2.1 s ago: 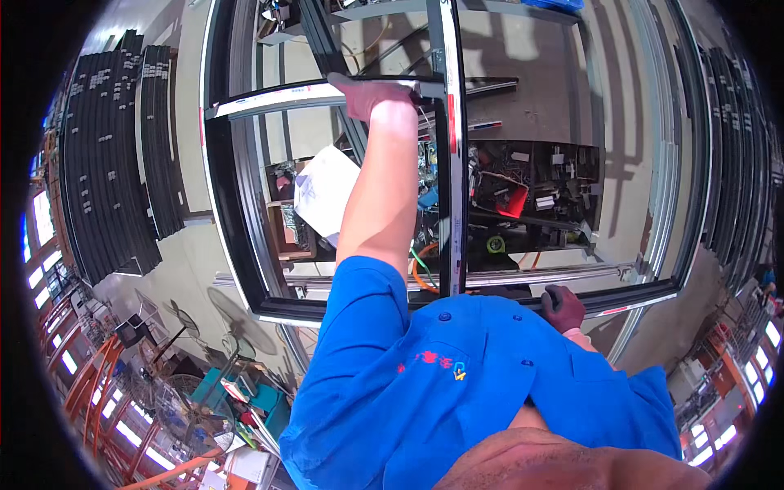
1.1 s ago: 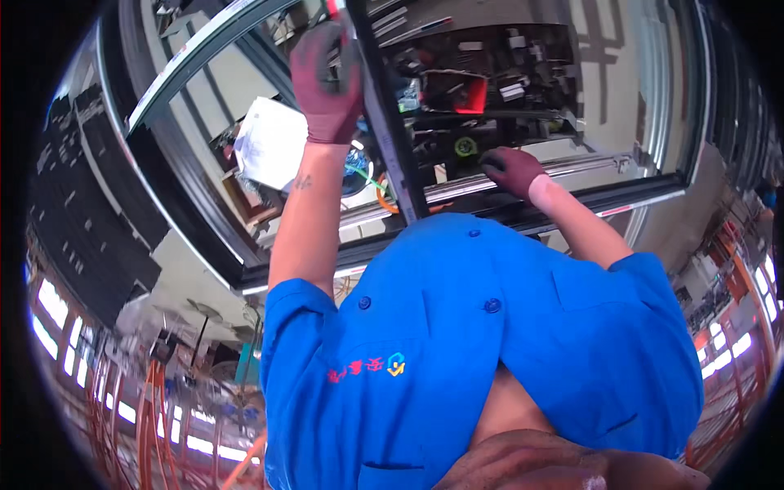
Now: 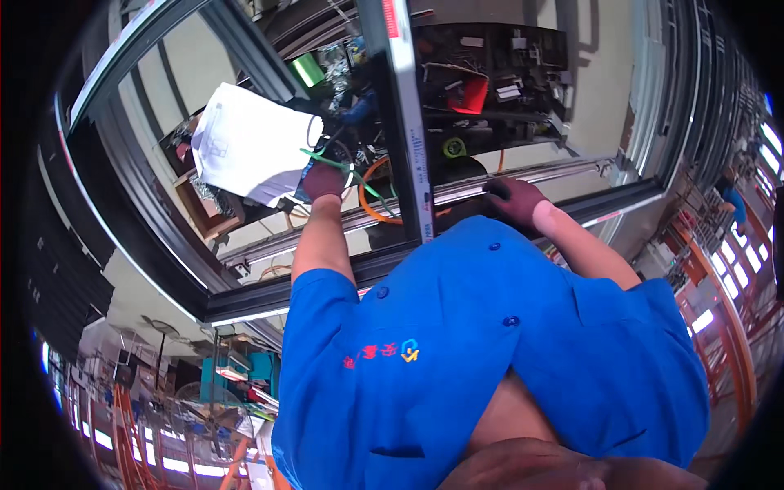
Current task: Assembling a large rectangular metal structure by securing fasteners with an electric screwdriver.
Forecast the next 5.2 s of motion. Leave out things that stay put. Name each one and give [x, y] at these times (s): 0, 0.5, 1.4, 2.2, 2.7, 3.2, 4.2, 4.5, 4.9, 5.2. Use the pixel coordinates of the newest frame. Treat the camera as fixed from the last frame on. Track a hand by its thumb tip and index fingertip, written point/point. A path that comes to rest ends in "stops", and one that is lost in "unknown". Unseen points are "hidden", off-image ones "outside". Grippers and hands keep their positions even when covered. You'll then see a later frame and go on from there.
silver and black pneumatic screwdriver: hidden hidden hidden hidden [599, 70] [707, 231] [594, 240] [598, 235] [635, 212] [636, 179]
orange air hose: [365, 198] [365, 198] [365, 198] [429, 220] [498, 244] outside [616, 309] [625, 300] [662, 318] [668, 316]
blue screw: hidden hidden hidden hidden hidden hidden hidden [526, 248] [596, 255] [607, 234]
left hand: [337, 168]/[331, 171] [318, 173]/[309, 175] [312, 244]/[305, 238] [302, 246]/[295, 248] [286, 247]/[283, 234] [310, 236]/[315, 216] [559, 268]/[537, 213] [529, 260]/[510, 222] [581, 275]/[580, 256] [588, 258]/[589, 236]
right hand: [490, 198]/[489, 187] [441, 169]/[441, 169] [393, 122]/[385, 122] [472, 95]/[474, 98] [569, 69]/[556, 53] [690, 270]/[703, 226] [603, 268]/[600, 220] [611, 258]/[609, 206] [647, 234]/[651, 188] [652, 204]/[654, 161]

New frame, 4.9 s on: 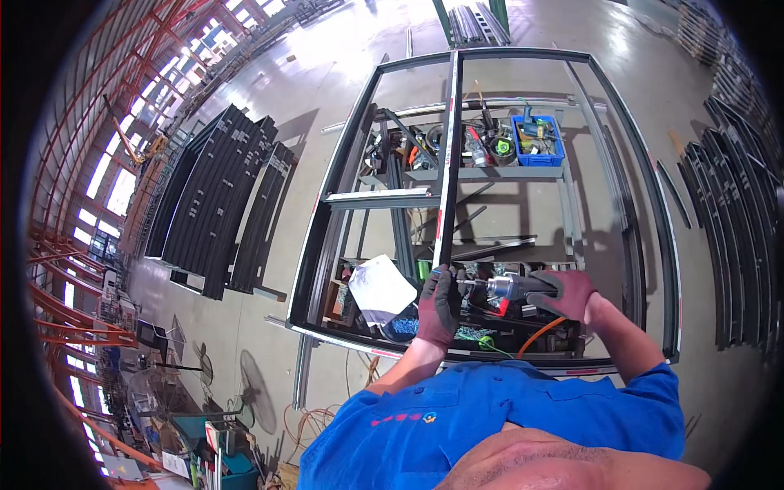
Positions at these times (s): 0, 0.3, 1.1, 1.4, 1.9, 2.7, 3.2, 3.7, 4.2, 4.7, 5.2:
silver and black pneumatic screwdriver: [516, 287] [516, 272] [533, 209] [549, 149] [511, 191] [495, 200] [494, 195] [484, 197] stops
orange air hose: [539, 333] [532, 317] [506, 255] [492, 179] [519, 202] [529, 236] [531, 236] [529, 240] [527, 236] [525, 245] [518, 233]
blue screw: [466, 282] [462, 264] [477, 175] [485, 117] [457, 187] [453, 195] [456, 190] [450, 193] [454, 189] hidden hidden
left hand: [445, 271]/[450, 271] [444, 260]/[448, 258] [457, 242]/[460, 232] [441, 236]/[440, 225] [419, 190]/[430, 199] [415, 187]/[424, 197] [415, 186]/[426, 196] [416, 186]/[427, 196] [417, 184]/[429, 195] [419, 186]/[429, 193] [408, 200]/[416, 199]
right hand: [534, 302]/[537, 280] [537, 287]/[537, 266] [547, 227]/[540, 215] [562, 155]/[560, 154] [533, 191]/[534, 182] [508, 201]/[515, 195] [509, 197]/[508, 190] [503, 193]/[504, 191] [498, 191]/[504, 188] [491, 198]/[499, 189] [496, 198]/[503, 190]

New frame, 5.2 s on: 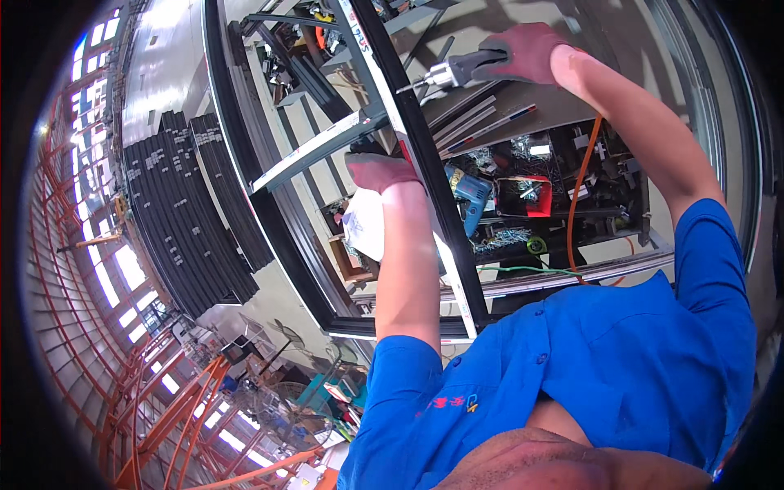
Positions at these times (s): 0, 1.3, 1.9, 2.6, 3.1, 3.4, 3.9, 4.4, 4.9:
silver and black pneumatic screwdriver: [463, 70] [498, 78] [482, 76] [469, 71] [478, 78] [542, 105] [569, 149] [568, 213] [577, 218]
orange air hose: [577, 194] [580, 194] [576, 192] [577, 185] [571, 191] [558, 220] [517, 255] [532, 272] [542, 278]
left hand: [342, 146]/[354, 128] [355, 111]/[377, 106] [361, 98]/[378, 95] [360, 97]/[379, 92] [364, 97]/[386, 95] [364, 92]/[388, 95] [428, 243]/[427, 240] [432, 246]/[428, 250] [436, 247]/[433, 248]
right hand: [489, 71]/[492, 47] [522, 79]/[527, 59] [511, 79]/[513, 68] [492, 66]/[500, 51] [513, 98]/[497, 59] [573, 140]/[557, 103] [577, 179]/[553, 170] [558, 236]/[558, 220] [567, 243]/[567, 233]

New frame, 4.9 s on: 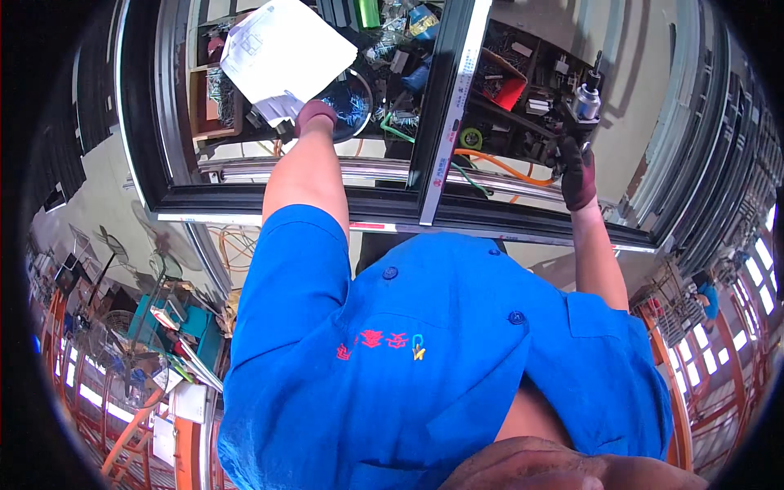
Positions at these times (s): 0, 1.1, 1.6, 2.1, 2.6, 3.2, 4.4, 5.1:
silver and black pneumatic screwdriver: [583, 116] [479, 99] [447, 178] [420, 266] [357, 326] [351, 318] [190, 339] [72, 312]
orange air hose: [508, 168] [451, 273] [404, 278] [403, 342] [401, 367] [355, 343] [212, 364] [104, 324]
left hand: [327, 112]/[321, 115] [355, 231]/[360, 218] [422, 216]/[417, 211] [412, 296]/[406, 293] [370, 341]/[370, 329] [351, 324]/[345, 318] [187, 369]/[183, 368] [108, 334]/[110, 325]
right hand: [567, 135]/[555, 128] [469, 122]/[457, 118] [440, 161]/[427, 167] [464, 180]/[453, 196] [451, 260]/[430, 254] [438, 278]/[436, 256] [178, 303]/[191, 313] [83, 317]/[75, 308]

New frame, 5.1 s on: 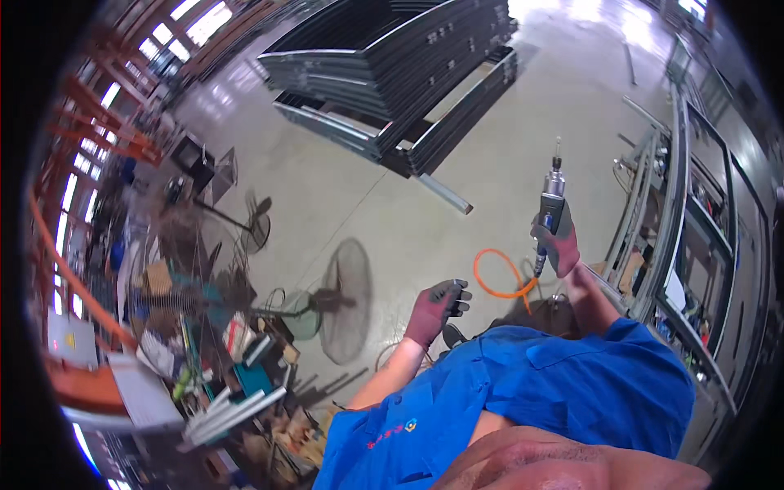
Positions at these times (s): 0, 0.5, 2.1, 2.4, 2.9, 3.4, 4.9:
silver and black pneumatic screwdriver: [551, 208] [500, 168] [638, 127] [660, 146] [666, 165] [653, 170] [660, 183]
orange air hose: [484, 274] [490, 196] [617, 128] [637, 138] [653, 178] [636, 185] [634, 181]
blue screw: hidden hidden [652, 104] [678, 136] [688, 173] [676, 188] [678, 195]
left hand: [459, 285]/[468, 286] [465, 131]/[476, 133] [651, 99]/[657, 107] [682, 130]/[684, 141] [695, 173]/[690, 182] [668, 170]/[669, 181] [679, 190]/[688, 205]
right hand: [537, 231]/[542, 212] [501, 193]/[496, 166] [627, 123]/[638, 133] [650, 140]/[657, 154] [659, 150]/[658, 167] [649, 158]/[644, 169] [657, 171]/[651, 184]

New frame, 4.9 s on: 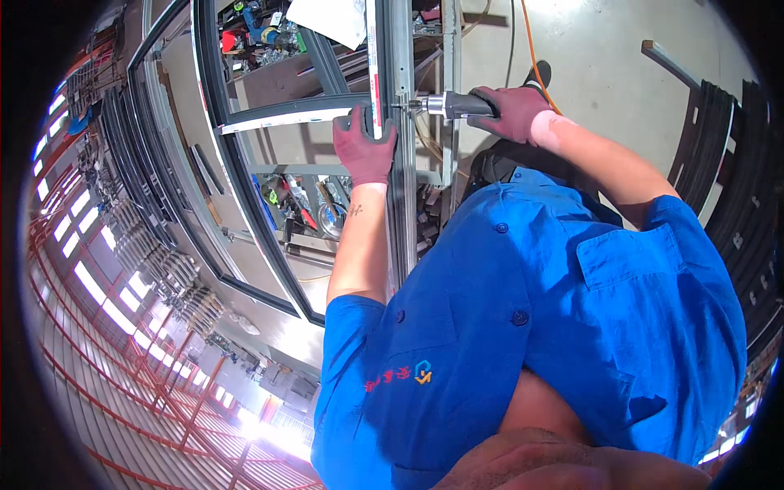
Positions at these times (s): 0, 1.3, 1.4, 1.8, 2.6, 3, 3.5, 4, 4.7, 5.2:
silver and black pneumatic screwdriver: [457, 105] [488, 134] [489, 135] [492, 132] [468, 117] [466, 115] [451, 115] [468, 108] [401, 22] [348, 48]
orange air hose: [534, 59] [552, 55] [553, 56] [543, 55] [540, 60] [534, 49] [539, 73] [478, 23] [439, 62] outside
blue screw: hidden [396, 131] [397, 131] [402, 124] [393, 114] [391, 112] hidden hidden hidden hidden
left hand: [393, 126]/[359, 104] [392, 129]/[375, 112] [393, 127]/[378, 111] [394, 122]/[388, 107] [406, 135]/[400, 124] [392, 130]/[360, 103] [393, 131]/[360, 104] [398, 143]/[373, 114] [394, 141]/[381, 117] [349, 143]/[328, 144]
right hand: [477, 123]/[477, 95] [518, 159]/[511, 135] [520, 160]/[510, 133] [521, 155]/[513, 130] [492, 138]/[493, 119] [486, 134]/[492, 117] [478, 134]/[479, 105] [506, 136]/[489, 97] [443, 16]/outside [339, 33]/[355, 29]

